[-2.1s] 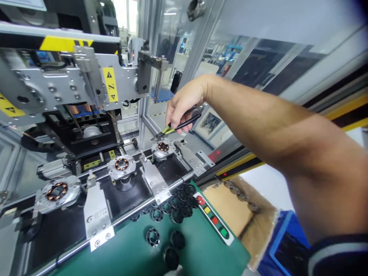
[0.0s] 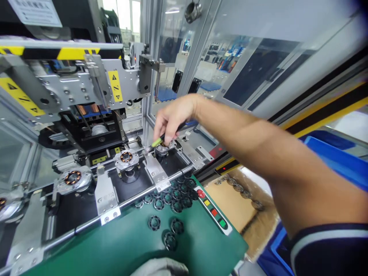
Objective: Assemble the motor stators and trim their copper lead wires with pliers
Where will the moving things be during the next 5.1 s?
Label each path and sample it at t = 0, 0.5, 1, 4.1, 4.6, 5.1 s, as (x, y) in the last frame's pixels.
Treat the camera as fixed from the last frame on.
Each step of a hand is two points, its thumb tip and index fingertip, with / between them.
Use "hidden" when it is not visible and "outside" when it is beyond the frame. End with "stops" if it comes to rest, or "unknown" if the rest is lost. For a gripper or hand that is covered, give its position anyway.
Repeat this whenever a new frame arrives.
cutting pliers with black and yellow handles: (158, 143) outside outside stops
copper-wound stator: (2, 203) (2, 203) (2, 203) outside (15, 269) outside
copper-wound stator: (72, 178) (72, 178) (72, 178) outside stops
right hand: (163, 145)/(156, 147) outside/(133, 272) (87, 255)/(79, 229) outside unknown

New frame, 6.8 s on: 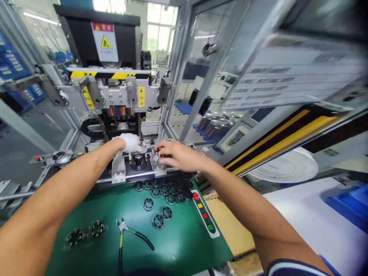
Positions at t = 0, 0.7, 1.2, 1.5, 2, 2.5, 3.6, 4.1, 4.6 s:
copper-wound stator: (140, 143) (69, 271) stops
copper-wound stator: (158, 151) (95, 255) stops
black unwound stator core: (158, 222) (158, 222) (116, 266) (94, 275) (69, 274) (57, 153) (60, 162) (68, 160) (62, 158)
black unwound stator core: (166, 213) (166, 213) (166, 213) (166, 213) (166, 213) (166, 213) (166, 213) (166, 213) (151, 225)
left hand: (143, 150)/(138, 147) outside outside/(96, 243) outside/(104, 246) outside/(87, 251) outside/(44, 269) outside/(36, 262) (74, 164)/(71, 159) (105, 232)/(103, 201)
right hand: (159, 164)/(157, 163) (127, 250)/(127, 242) (126, 272)/(124, 268) outside outside (59, 159)/(56, 161) (72, 163)/(65, 165) (150, 201)/(142, 193) (151, 229)/(149, 228)

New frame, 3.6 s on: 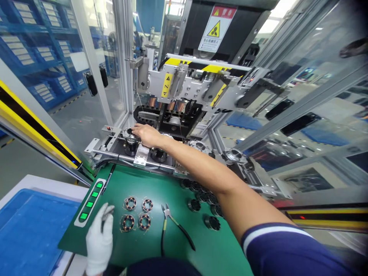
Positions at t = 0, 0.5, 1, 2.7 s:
black unwound stator core: (131, 133) (139, 133) (135, 129) (135, 129)
black unwound stator core: (212, 222) (212, 222) (203, 223) (164, 132)
left hand: (108, 215)/(106, 203) (146, 138)/(139, 133) (185, 211)/(172, 181) (118, 219)/(109, 206)
right hand: (140, 137)/(133, 136) (233, 204)/(226, 192) (210, 229)/(206, 226) (170, 140)/(166, 140)

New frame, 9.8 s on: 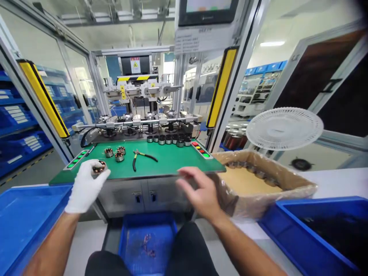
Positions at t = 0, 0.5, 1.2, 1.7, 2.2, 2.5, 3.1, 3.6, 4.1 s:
copper-wound stator: (98, 169) (136, 208) (136, 209) (140, 217) (142, 224) (146, 231) (139, 224) (138, 228) (134, 230)
left hand: (110, 168)/(103, 166) (138, 214)/(140, 207) (142, 215)/(136, 209) (146, 226)/(137, 203) (146, 229)/(136, 201) (147, 236)/(136, 204) (145, 230)/(141, 212) (143, 232)/(141, 217) (139, 232)/(140, 219)
right hand: (176, 175)/(178, 169) (139, 218)/(148, 220) (145, 240)/(147, 242) (151, 222)/(156, 224) (151, 213)/(154, 214) (145, 216)/(148, 218) (150, 219)/(154, 223) (145, 223)/(149, 223) (151, 214)/(147, 213)

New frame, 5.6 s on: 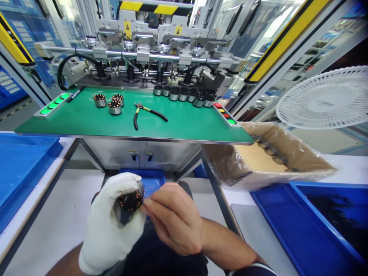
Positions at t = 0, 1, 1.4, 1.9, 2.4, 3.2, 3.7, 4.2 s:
copper-wound stator: (131, 200) (141, 196) (143, 186) (143, 187) (141, 194) (147, 195) (135, 201) (113, 197)
left hand: (135, 202)/(135, 187) (117, 190)/(133, 178) (136, 207)/(133, 176) (145, 198)/(148, 181) (146, 213)/(144, 174) (149, 208)/(144, 183) (140, 211)/(137, 190) (119, 200)/(111, 189)
right hand: (147, 209)/(146, 206) (156, 195)/(154, 198) (160, 186)/(158, 190) (160, 187)/(157, 192) (155, 189)/(153, 194) (155, 179)/(155, 186) (147, 197)/(148, 202) (129, 113)/(145, 103)

